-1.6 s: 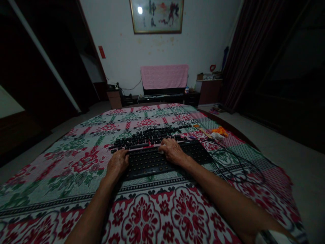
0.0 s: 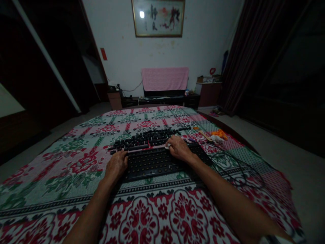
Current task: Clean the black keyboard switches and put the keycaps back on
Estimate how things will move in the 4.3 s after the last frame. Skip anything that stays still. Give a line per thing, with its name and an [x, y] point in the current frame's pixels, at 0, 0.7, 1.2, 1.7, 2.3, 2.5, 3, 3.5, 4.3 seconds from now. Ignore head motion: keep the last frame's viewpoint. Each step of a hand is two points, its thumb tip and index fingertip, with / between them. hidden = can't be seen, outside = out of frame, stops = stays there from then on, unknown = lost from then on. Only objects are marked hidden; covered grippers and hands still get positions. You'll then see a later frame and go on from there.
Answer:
black keyboard without keycaps: [162, 162] [163, 162] [163, 162] [164, 162] [162, 160] [159, 161] [153, 161] stops
crumpled white wipe: [167, 147] [167, 148] [165, 149] [187, 138] [187, 139] [184, 140] [173, 140] [157, 151] [155, 151]
left hand: [126, 156]/[127, 152] [127, 156]/[127, 152] [127, 157]/[127, 152] [127, 156]/[128, 152] [125, 156]/[127, 152] [122, 157]/[124, 153] [130, 155]/[133, 151] [135, 155]/[138, 154] [135, 156]/[138, 154]
right hand: [171, 146]/[167, 146] [169, 148]/[167, 148] [168, 148]/[165, 148] [190, 139]/[188, 140] [188, 140]/[187, 142] [185, 140]/[184, 141] [176, 142]/[171, 140] [161, 149]/[158, 150] [160, 151]/[155, 151]

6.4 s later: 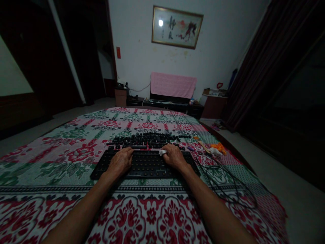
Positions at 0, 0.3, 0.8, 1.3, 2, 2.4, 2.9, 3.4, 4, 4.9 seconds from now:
crumpled white wipe: [163, 152] [180, 143] [166, 153] [175, 150] [184, 148] [185, 149] [179, 151] [176, 155] [176, 154] [170, 158]
right hand: [165, 153]/[162, 151] [181, 145]/[178, 143] [168, 154]/[164, 152] [178, 152]/[174, 150] [186, 150]/[183, 147] [187, 151]/[184, 147] [181, 152]/[177, 150] [178, 156]/[174, 155] [176, 156]/[173, 155] [173, 158]/[171, 159]

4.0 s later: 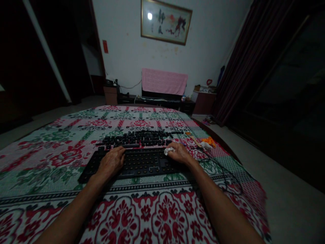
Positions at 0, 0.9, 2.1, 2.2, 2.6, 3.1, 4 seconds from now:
crumpled white wipe: [169, 150] [163, 154] [152, 157] [153, 159] [149, 160] [135, 164] [148, 163]
left hand: [124, 154]/[127, 150] [124, 155]/[126, 150] [129, 157]/[133, 153] [129, 157]/[132, 153] [124, 155]/[129, 151] stops
right hand: [169, 152]/[166, 151] [166, 155]/[164, 155] [157, 158]/[152, 157] [158, 160]/[153, 158] [155, 161]/[148, 159] [139, 162]/[133, 162] [153, 164]/[146, 163]

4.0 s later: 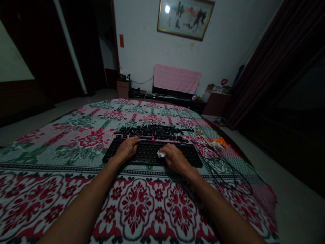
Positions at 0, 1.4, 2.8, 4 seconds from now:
black keyboard without keycaps: [153, 152] [152, 154] [153, 153] [147, 151]
crumpled white wipe: [161, 155] [163, 159] [183, 146] [177, 143]
right hand: [166, 156]/[160, 154] [168, 159]/[162, 157] [185, 148]/[181, 144] [180, 147]/[176, 145]

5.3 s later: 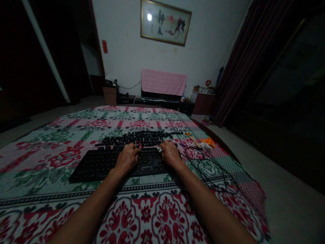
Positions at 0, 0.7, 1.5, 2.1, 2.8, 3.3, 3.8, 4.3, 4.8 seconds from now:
crumpled white wipe: [160, 150] [165, 149] [162, 152] [165, 149] [161, 152] [171, 147] [163, 157] [163, 165] [158, 165]
right hand: [163, 149]/[160, 149] [168, 150]/[164, 149] [165, 151]/[162, 151] [167, 149]/[164, 148] [162, 152]/[158, 153] [172, 149]/[168, 146] [167, 159]/[161, 158] [165, 165]/[162, 165] [162, 166]/[159, 165]

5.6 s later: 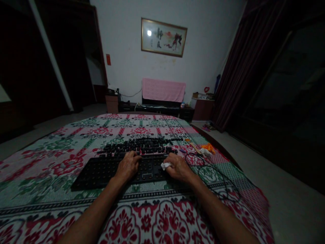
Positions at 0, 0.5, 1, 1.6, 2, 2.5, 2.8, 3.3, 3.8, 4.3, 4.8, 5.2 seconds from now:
crumpled white wipe: [166, 165] [164, 173] [165, 173] [173, 161] [168, 158] [167, 160] [168, 157] [177, 154] [179, 154] [173, 156] [171, 159] [176, 164]
right hand: [168, 166]/[164, 166] [167, 172]/[164, 172] [169, 174]/[165, 175] [173, 163]/[170, 163] [172, 159]/[166, 157] [171, 162]/[168, 160] [172, 160]/[167, 158] [178, 156]/[175, 155] [179, 156]/[177, 155] [176, 159]/[172, 156] [175, 162]/[171, 160] [177, 165]/[174, 164]

